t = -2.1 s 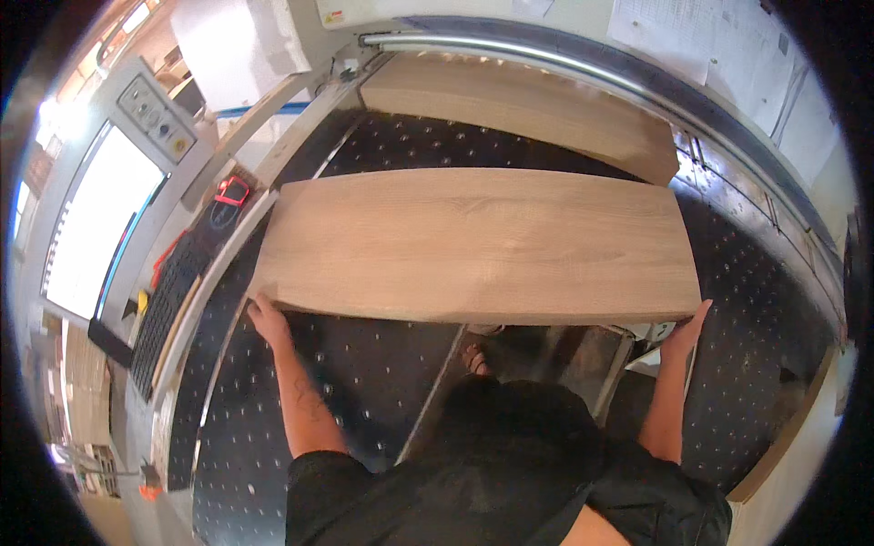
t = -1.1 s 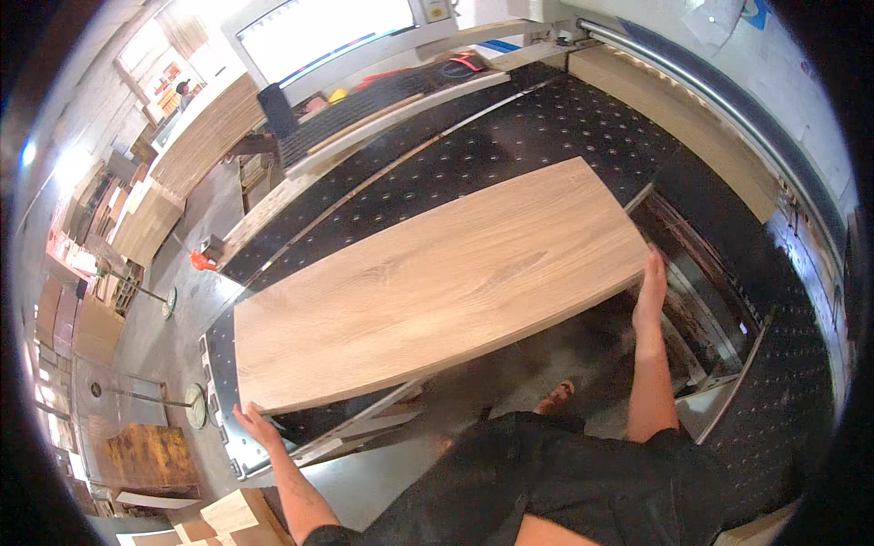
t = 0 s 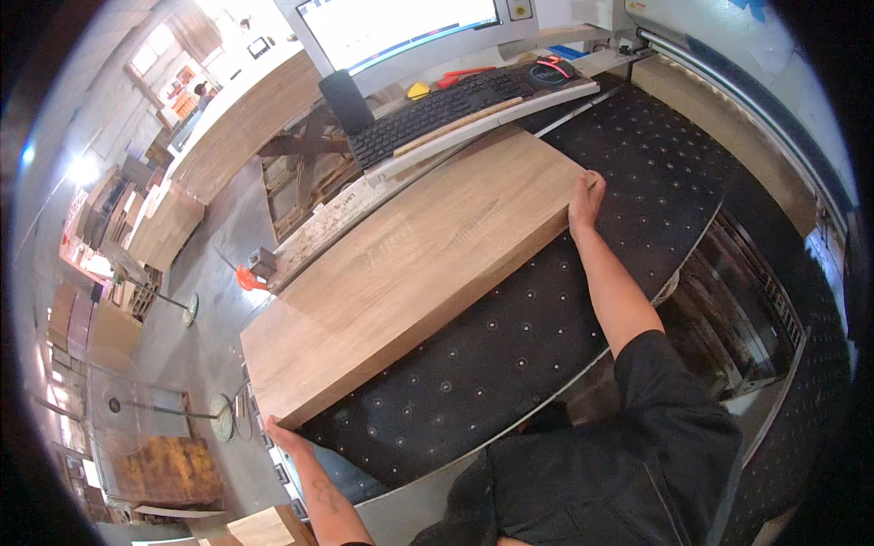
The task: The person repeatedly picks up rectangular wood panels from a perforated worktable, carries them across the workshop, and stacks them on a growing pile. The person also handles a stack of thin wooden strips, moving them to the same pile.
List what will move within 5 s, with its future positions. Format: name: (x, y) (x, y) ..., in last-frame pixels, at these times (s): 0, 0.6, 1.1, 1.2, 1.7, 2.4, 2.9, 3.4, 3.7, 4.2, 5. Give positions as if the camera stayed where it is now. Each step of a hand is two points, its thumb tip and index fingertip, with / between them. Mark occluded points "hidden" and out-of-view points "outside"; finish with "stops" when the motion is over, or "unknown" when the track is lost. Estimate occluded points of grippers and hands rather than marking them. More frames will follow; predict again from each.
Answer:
stack of light oak wood panels: (417, 270) (416, 277) (375, 366) (362, 393) (332, 450) (325, 453) (287, 478) (269, 481) (261, 481) (215, 472) (177, 492)
left hand: (267, 418)/(268, 407) (266, 421)/(266, 413) (276, 486)/(269, 474) (273, 496)/(266, 482) (246, 506)/(239, 494) (209, 447)/(235, 452) (198, 449)/(215, 450) (197, 455)/(212, 448) (198, 452)/(213, 446) (178, 476)/(190, 470) outside
right hand: (580, 174)/(588, 170) (583, 177)/(591, 174) (611, 230)/(613, 224) (623, 249)/(621, 241) (542, 289)/(560, 283) (540, 330)/(566, 312) (467, 395)/(500, 375) (375, 446)/(423, 433) (342, 461)/(389, 453) (212, 394)/(245, 383) (119, 380)/(126, 376)

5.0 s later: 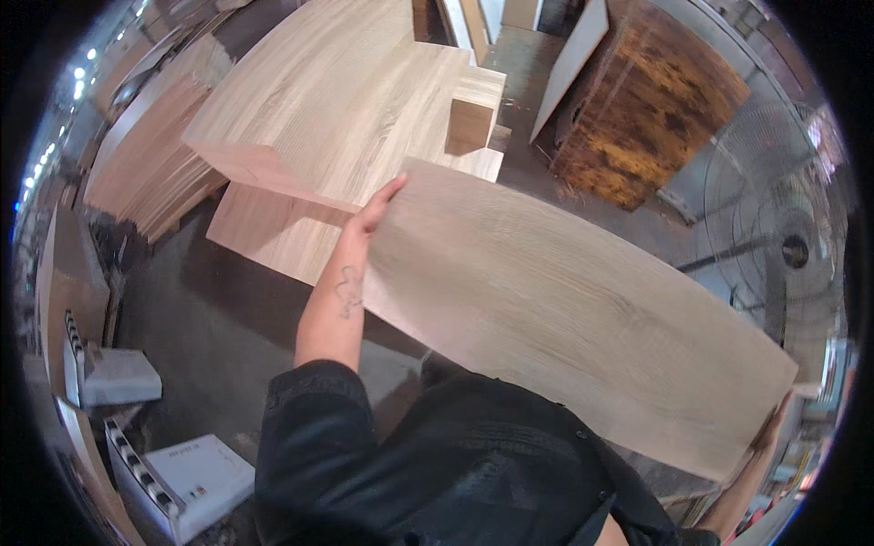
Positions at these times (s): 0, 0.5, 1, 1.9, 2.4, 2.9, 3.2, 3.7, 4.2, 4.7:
stack of light oak wood panels: (574, 314) (545, 192) (488, 151) (436, 166) (436, 165) (435, 172) (430, 168) (403, 143) (397, 143) (396, 150)
left hand: (404, 174)/(425, 189) (319, 249)/(332, 248) (308, 291)/(323, 283) (311, 261)/(323, 264) (308, 273)/(317, 275) (304, 261)/(316, 270) (302, 251)/(324, 263) (300, 222)/(319, 233) (299, 218)/(319, 227) (370, 237)/(395, 240)
right hand: (791, 397)/(783, 385) (715, 85)/(709, 87) (555, 4)/(548, 20) (466, 47)/(466, 62) (475, 51)/(481, 68) (506, 98)/(493, 114) (492, 82)/(486, 98) (468, 54)/(462, 72) (461, 54)/(455, 72) (434, 96)/(444, 125)

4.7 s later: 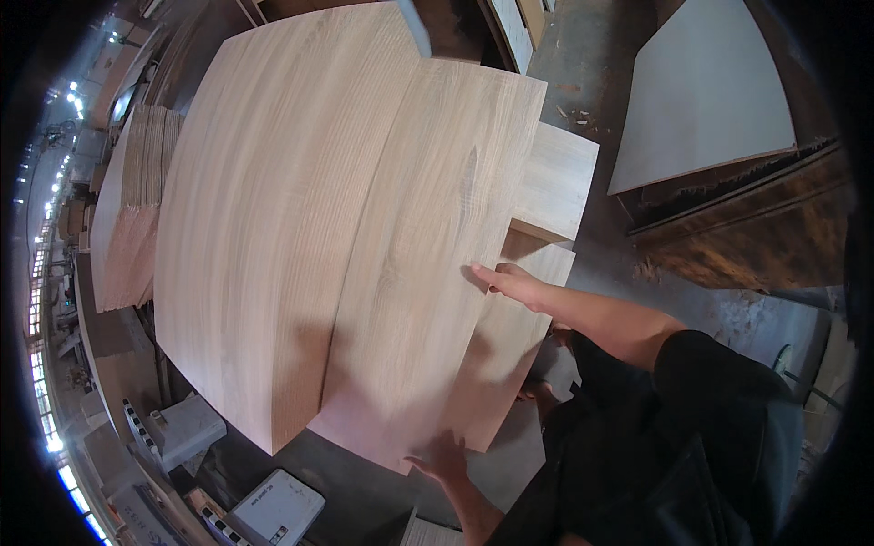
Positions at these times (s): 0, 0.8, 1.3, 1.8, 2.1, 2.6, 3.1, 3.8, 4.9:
stack of light oak wood panels: (426, 262) (413, 262) (419, 245) (409, 223) (408, 265) (408, 265) (408, 265) (408, 265) hidden
left hand: (405, 460)/(432, 429) (398, 443)/(427, 428) (468, 477)/(484, 472) (460, 482)/(474, 480) (483, 484)/(487, 476) (529, 514)/(532, 504) (521, 542)/(529, 532) outside outside
right hand: (475, 267)/(492, 280) (498, 259)/(496, 264) (512, 196)/(513, 213) (535, 175)/(506, 199) (538, 211)/(521, 224) (615, 334)/(632, 331) (507, 456)/(515, 424) (378, 519)/(389, 506) outside

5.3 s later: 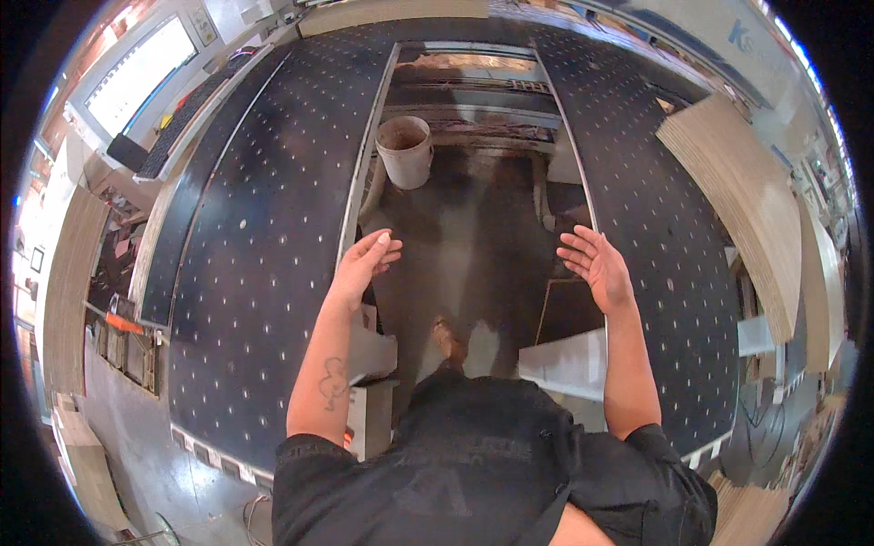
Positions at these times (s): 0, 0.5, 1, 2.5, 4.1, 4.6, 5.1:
stack of light oak wood panels: (393, 14) (393, 14) (393, 14) (381, 15) (313, 122) (282, 192) (251, 276)
left hand: (386, 237)/(392, 236) (396, 107)/(402, 116) (385, 60)/(385, 69) (296, 36)/(295, 49) (334, 292)/(321, 303) (347, 410)/(333, 414) (355, 516)/(344, 515)
right hand: (601, 237)/(578, 230) (613, 127)/(592, 127) (533, 24)/(530, 29) (504, 4)/(500, 8) (362, 28)/(358, 39) (313, 63)/(310, 74) (288, 102)/(286, 113)

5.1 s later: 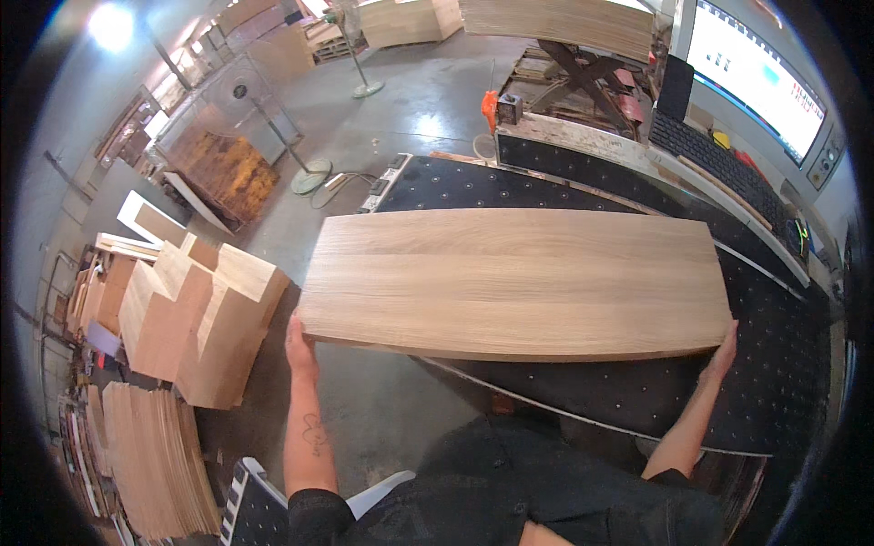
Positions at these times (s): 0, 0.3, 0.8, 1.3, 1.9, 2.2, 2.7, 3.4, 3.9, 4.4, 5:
stack of light oak wood panels: (519, 284) (471, 268) (421, 273) (432, 289) (440, 290) (440, 290) (444, 289) (473, 292) (449, 283) (406, 281) (399, 285)
left hand: (294, 319)/(302, 308) (267, 285)/(278, 277) (262, 238)/(273, 234) (263, 239)/(270, 227) (267, 246)/(264, 234) (265, 249)/(263, 234) (262, 251)/(259, 240) (265, 219)/(263, 226) (275, 219)/(277, 232) (293, 197)/(289, 212) (331, 160)/(325, 179)
right hand: (736, 323)/(728, 315) (699, 334)/(692, 325) (627, 395)/(635, 386) (565, 433)/(595, 432) (567, 436)/(600, 437) (567, 437)/(599, 439) (568, 436)/(600, 432) (632, 388)/(655, 389) (620, 321)/(632, 345) (597, 389)/(599, 406) (547, 461)/(549, 459)

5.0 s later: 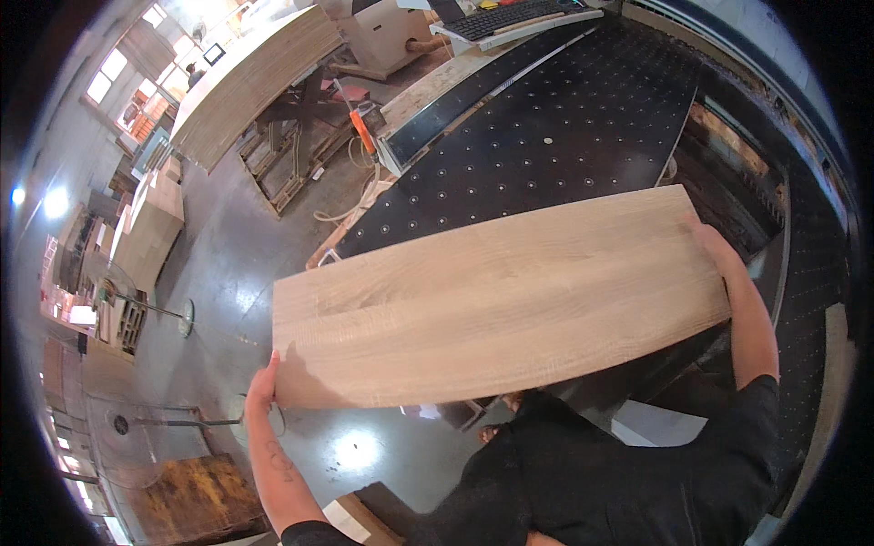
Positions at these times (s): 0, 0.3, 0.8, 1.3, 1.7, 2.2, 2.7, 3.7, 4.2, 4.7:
stack of light oak wood panels: (498, 303) (498, 304) (480, 310) (438, 379) (361, 445) (276, 486) (228, 493) outside outside outside
left hand: (273, 350)/(288, 374) (271, 303)/(284, 316) (272, 312)/(292, 317) (259, 388)/(278, 387) (258, 462)/(273, 452) (238, 536)/(250, 527) outside outside outside outside
right hand: (687, 211)/(677, 224) (689, 199)/(670, 211) (682, 190)/(670, 207) (659, 210)/(644, 222) (547, 231)/(540, 237) (261, 270)/(283, 266) (143, 334)/(157, 336) outside outside outside

